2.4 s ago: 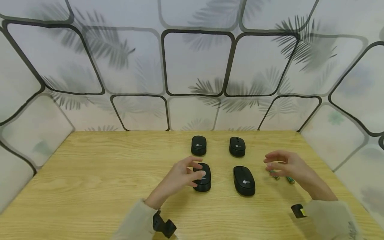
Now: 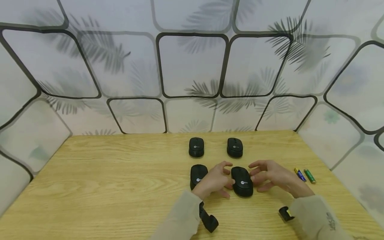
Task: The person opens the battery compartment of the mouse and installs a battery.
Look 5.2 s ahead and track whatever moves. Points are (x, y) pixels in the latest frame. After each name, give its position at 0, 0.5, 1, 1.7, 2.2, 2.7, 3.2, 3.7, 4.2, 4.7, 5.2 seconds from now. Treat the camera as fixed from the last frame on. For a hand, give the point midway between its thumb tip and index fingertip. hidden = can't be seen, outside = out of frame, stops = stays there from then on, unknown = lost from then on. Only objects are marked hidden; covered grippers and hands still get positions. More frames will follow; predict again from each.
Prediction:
black wireless mouse: (242, 181) (242, 181) (243, 178) (239, 175) (234, 174) (225, 173) (216, 175) (209, 178) (204, 182) stops
left hand: (234, 173) (237, 175) (236, 172) (233, 169) (227, 168) (217, 167) (208, 167) (202, 171) (196, 174) (197, 174) (195, 177)
right hand: (250, 172) (247, 174) (248, 172) (244, 168) (239, 167) (231, 165) (222, 167) (216, 170) (211, 173) stops

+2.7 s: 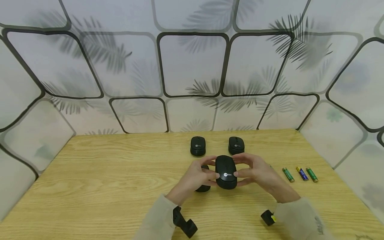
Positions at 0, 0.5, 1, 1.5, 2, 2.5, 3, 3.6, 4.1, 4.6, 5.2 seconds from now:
black wireless mouse: (226, 172) (217, 173) (211, 177) (206, 180) (206, 179) (206, 178) (205, 173) (206, 180) (207, 185) stops
left hand: (219, 166) (209, 166) (203, 170) (198, 173) (198, 173) (196, 176) (199, 177) (203, 172) (206, 178) stops
right hand: (232, 164) (223, 166) (217, 168) (212, 172) (212, 172) (213, 174) (208, 176) (208, 166) (205, 172) stops

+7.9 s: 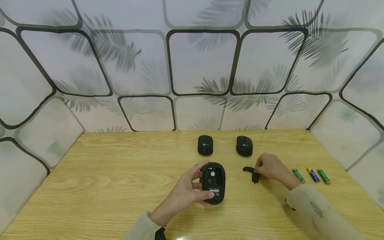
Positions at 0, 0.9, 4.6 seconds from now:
right hand: (255, 170) (270, 157) unknown

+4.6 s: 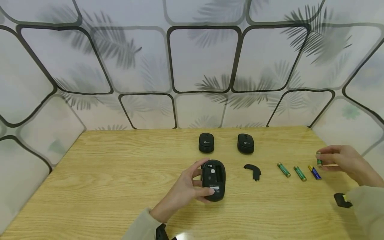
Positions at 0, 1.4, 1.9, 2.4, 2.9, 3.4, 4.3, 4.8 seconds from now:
green AA battery: hidden (280, 147) (269, 147) (259, 150) (248, 153) (238, 156) (224, 157) (220, 161)

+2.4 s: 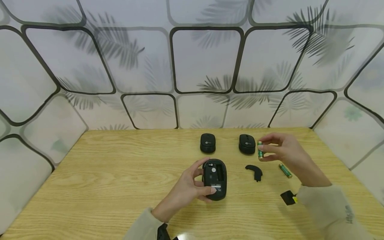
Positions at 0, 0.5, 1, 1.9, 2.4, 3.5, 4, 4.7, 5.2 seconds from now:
green AA battery: (260, 151) (250, 153) (240, 156) (226, 158) (222, 161) (218, 170) (218, 171) stops
right hand: (257, 145) (246, 148) (237, 151) (225, 152) (221, 155) (214, 162) (213, 164) (213, 166) (215, 168)

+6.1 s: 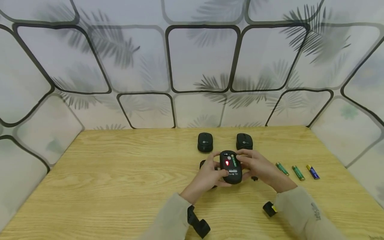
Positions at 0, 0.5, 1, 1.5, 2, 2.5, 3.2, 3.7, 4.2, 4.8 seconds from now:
black wireless mouse: (231, 167) (237, 169) (241, 171) (246, 171) (245, 173) stops
green AA battery: (234, 161) (240, 162) (245, 164) (249, 165) (248, 167) (248, 168) (249, 168) hidden hidden hidden
left hand: (224, 162) (231, 164) (235, 167) (240, 167) (239, 168) (239, 166) (229, 161) (212, 158) (206, 158) (201, 162)
right hand: (232, 155) (240, 158) (245, 160) (249, 160) (249, 163) (252, 161) (248, 152) (236, 150) (224, 154) (215, 162)

